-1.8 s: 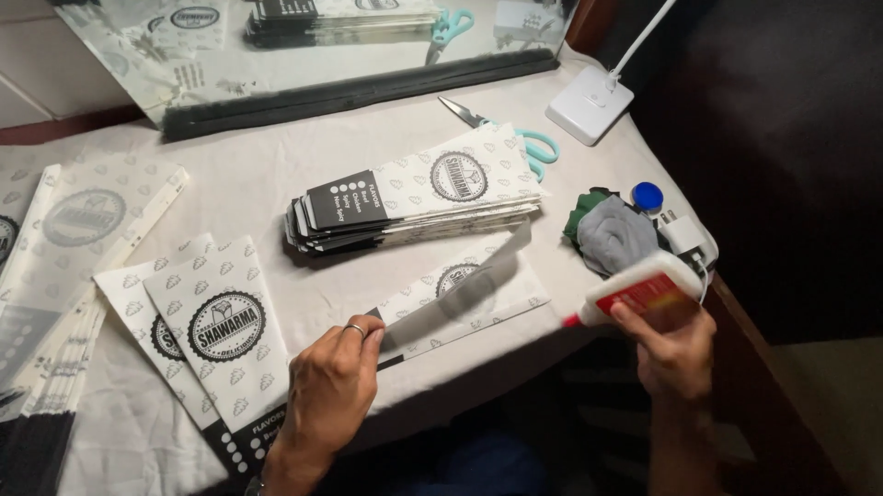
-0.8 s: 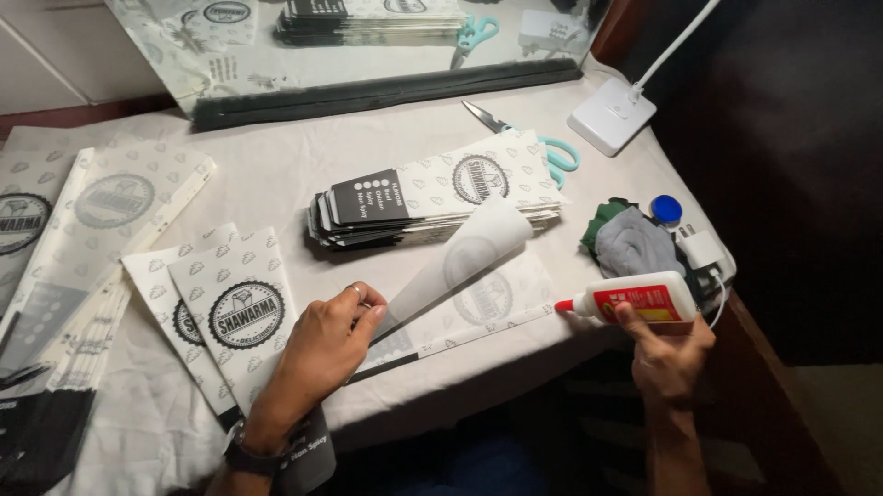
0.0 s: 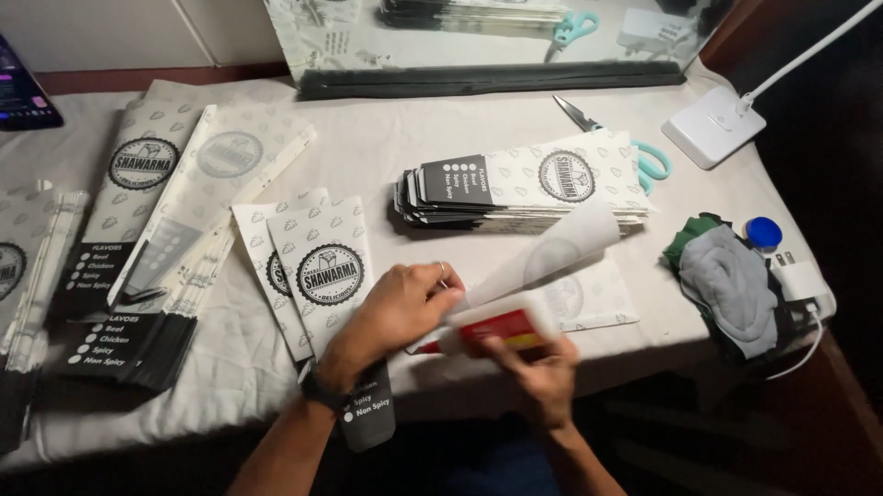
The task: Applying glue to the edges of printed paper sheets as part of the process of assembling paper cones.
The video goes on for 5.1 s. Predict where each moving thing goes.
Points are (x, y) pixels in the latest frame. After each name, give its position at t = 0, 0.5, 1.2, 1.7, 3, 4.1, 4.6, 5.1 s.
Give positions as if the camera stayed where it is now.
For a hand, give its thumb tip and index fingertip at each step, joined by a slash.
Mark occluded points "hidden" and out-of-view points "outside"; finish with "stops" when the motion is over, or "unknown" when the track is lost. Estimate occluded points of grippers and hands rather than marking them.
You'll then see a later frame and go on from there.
white glue bottle with red nozzle: (494, 328) (627, 358) (686, 289) (686, 289) (691, 337) (533, 339) (559, 360) (667, 358)
printed shawarma paper wrapper: (533, 285) (518, 302) (536, 177) stops
printed shawarma paper wrapper: (334, 296) (334, 296) (392, 271) (512, 304) (528, 299) (526, 289) (526, 303) (516, 304)
left hand: (457, 298)/(460, 296) (475, 375)/(483, 336) (340, 327)/(336, 324) (431, 344)/(427, 327) (472, 300)/(465, 300) (469, 288)/(469, 295) (476, 324)/(487, 309) (491, 386)/(493, 334)
right hand: (490, 338)/(498, 325) (622, 361)/(606, 333) (595, 228)/(596, 193) (557, 342)/(542, 319) (666, 346)/(696, 329) (512, 351)/(528, 338) (546, 371)/(540, 332) (661, 359)/(653, 320)

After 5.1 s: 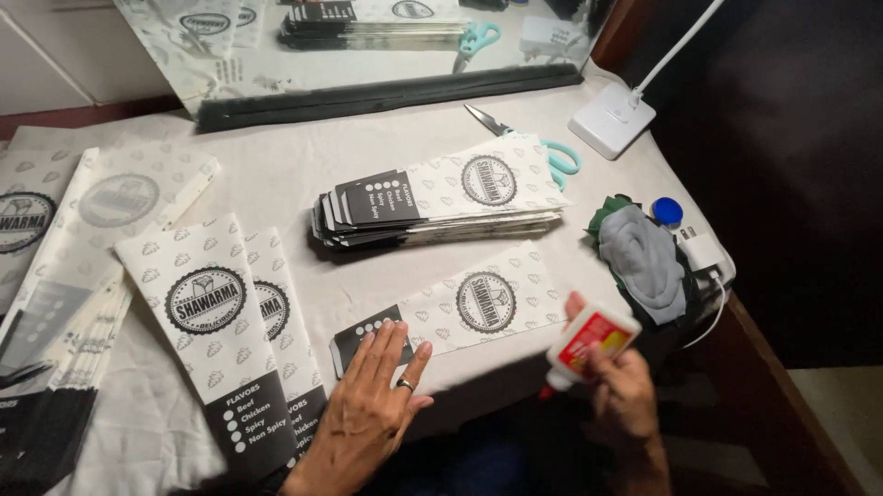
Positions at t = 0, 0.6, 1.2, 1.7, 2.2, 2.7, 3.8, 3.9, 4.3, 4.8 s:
white glue bottle with red nozzle: (590, 344) (612, 287) (612, 287) (602, 283) (652, 329) (642, 318) (465, 349) (436, 353) (464, 395) (617, 331)
printed shawarma paper wrapper: (450, 313) (465, 186) (448, 186) stops
printed shawarma paper wrapper: (215, 328) (331, 299) (449, 318) (460, 314) (462, 312) (464, 308) (462, 295) (463, 292) (462, 315) (459, 311)
left hand: (434, 401)/(428, 348) (291, 372)/(282, 373) (381, 367)/(376, 349) (431, 360)/(424, 349) (424, 351)/(422, 341) (409, 321)/(404, 320) (401, 311)/(403, 314) (403, 310)/(405, 312) (420, 358)/(430, 338) (448, 398)/(435, 345)
right hand: (590, 344)/(580, 308) (551, 232)/(546, 200) (503, 341)/(496, 325) (586, 307)/(624, 277) (633, 339)/(659, 327) (629, 325)/(648, 313) (455, 360)/(467, 347) (429, 366)/(440, 348) (469, 410)/(460, 339) (610, 335)/(606, 301)

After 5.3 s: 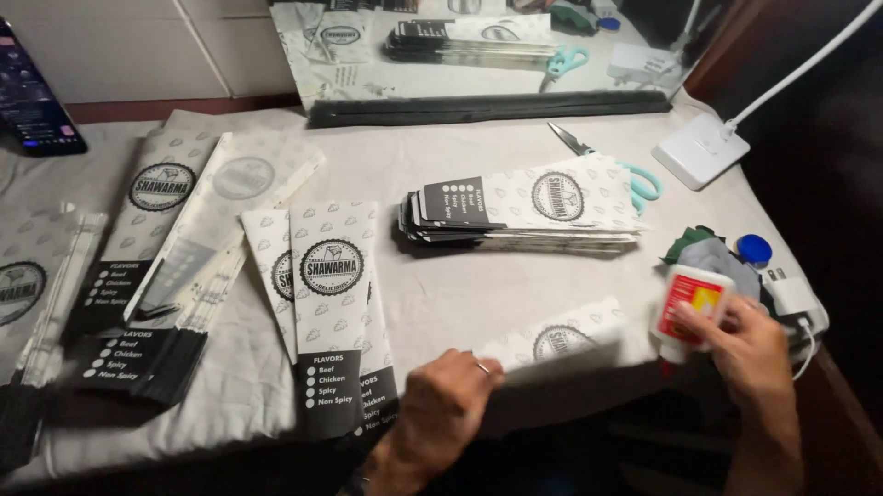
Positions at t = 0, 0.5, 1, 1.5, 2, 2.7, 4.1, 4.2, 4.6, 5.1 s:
white glue bottle with red nozzle: (690, 311) (671, 305) (660, 295) (756, 334) (716, 342) (527, 350) (684, 302) stops
printed shawarma paper wrapper: (538, 350) (520, 207) (538, 205) stops
printed shawarma paper wrapper: (333, 295) (324, 299) (520, 315) (529, 314) (531, 314) (529, 307) (526, 333) (532, 336) (566, 390) (524, 326)
left hand: (488, 373)/(482, 379) (298, 335)/(283, 319) (492, 364)/(492, 340) (492, 342)/(488, 335) (480, 319)/(472, 320) (480, 305)/(477, 312) (486, 360)/(489, 377) (491, 357)/(485, 377) (503, 367)/(495, 370) (483, 357)/(490, 351)
right hand: (685, 312)/(698, 302) (556, 240)/(540, 217) (650, 318)/(662, 294) (728, 345)/(767, 325) (690, 349)/(721, 337) (516, 365)/(535, 354) (569, 365)/(577, 334) (588, 353)/(586, 340) (627, 371)/(631, 365) (588, 368)/(579, 349)

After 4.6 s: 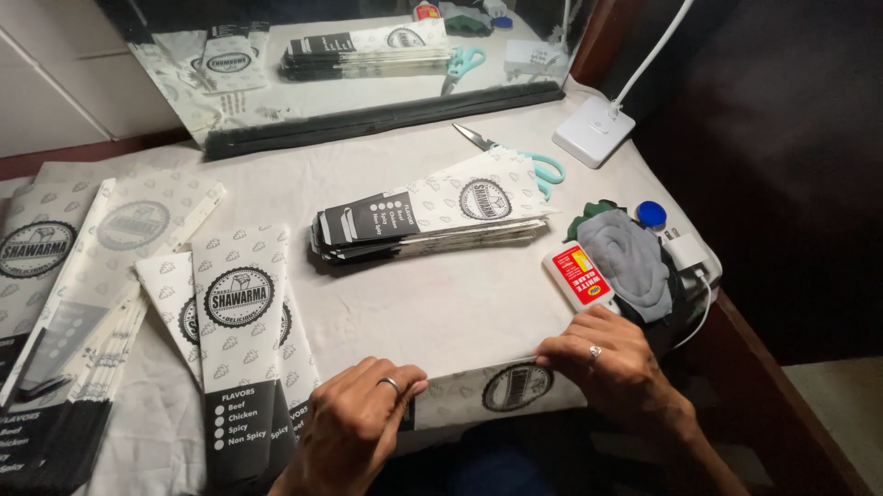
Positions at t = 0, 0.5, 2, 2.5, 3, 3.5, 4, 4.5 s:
printed shawarma paper wrapper: (480, 389) (447, 330) (447, 335) (442, 332) (440, 341) (446, 337) (470, 229) (452, 208)
printed shawarma paper wrapper: (241, 327) (241, 327) (241, 327) (241, 327) (241, 327) (241, 327) (359, 321) (452, 321)
left hand: (422, 377)/(415, 381) (413, 368)/(419, 360) (409, 379)/(426, 370) (449, 395)/(453, 366) (481, 335)/(475, 295) (444, 375)/(346, 327) (308, 365)/(316, 353) (333, 351)/(343, 328)
right hand: (538, 357)/(541, 351) (514, 358)/(503, 341) (540, 356)/(530, 347) (468, 351)/(455, 300) (500, 322)/(506, 271) (494, 318)/(513, 262) (502, 240)/(479, 238) (574, 285)/(587, 258)

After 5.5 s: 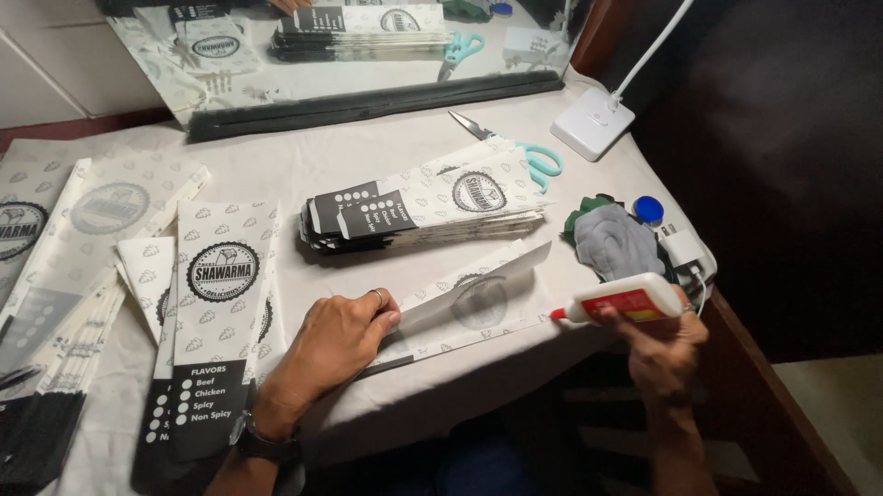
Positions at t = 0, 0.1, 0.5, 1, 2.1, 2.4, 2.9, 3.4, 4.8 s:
white glue bottle with red nozzle: (624, 300) (629, 300) (505, 325) (407, 338) (581, 267) (581, 267) (581, 267) (581, 267) (564, 257)
printed shawarma paper wrapper: (450, 306) (454, 304) (454, 301) (466, 293) (440, 308) (442, 308) (443, 311) (446, 312) (421, 192)
printed shawarma paper wrapper: (219, 303) (219, 303) (219, 303) (219, 303) (219, 303) (219, 303) (219, 303) (219, 303) (434, 307)
left hand: (396, 313)/(389, 317) (396, 310)/(389, 315) (393, 304)/(391, 309) (397, 300)/(393, 304) (418, 400)/(362, 336) (459, 373)/(438, 320) (457, 371)/(438, 322) (453, 346)/(434, 309) (307, 341)/(323, 315)
right hand: (603, 316)/(642, 296) (608, 308)/(645, 292) (495, 341)/(517, 321) (413, 350)/(434, 333) (534, 347)/(547, 300) (516, 312)/(511, 289) (492, 350)/(488, 318) (490, 291)/(498, 243) (557, 284)/(560, 253)

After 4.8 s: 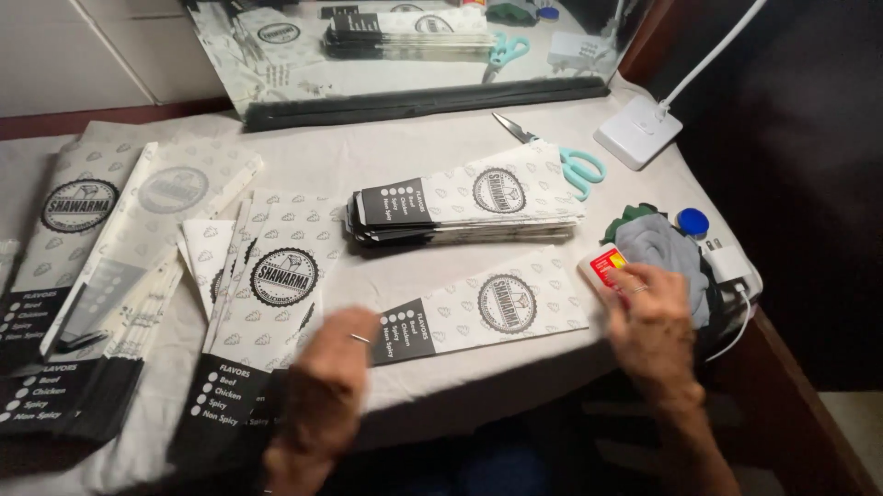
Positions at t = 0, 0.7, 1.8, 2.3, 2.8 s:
white glue bottle with red nozzle: (607, 271) (663, 302) (620, 316) (453, 340) (590, 284)
printed shawarma paper wrapper: (472, 311) (482, 311) (480, 308) (485, 293) (475, 310)
left hand: (348, 335)/(365, 311) (433, 320)/(425, 322) (428, 302)/(420, 309) (426, 298)/(425, 304) (434, 340)/(441, 316)
right hand: (597, 297)/(601, 267) (637, 318)/(676, 281) (590, 322)/(630, 304) (433, 359)/(472, 332) (580, 287)/(598, 272)

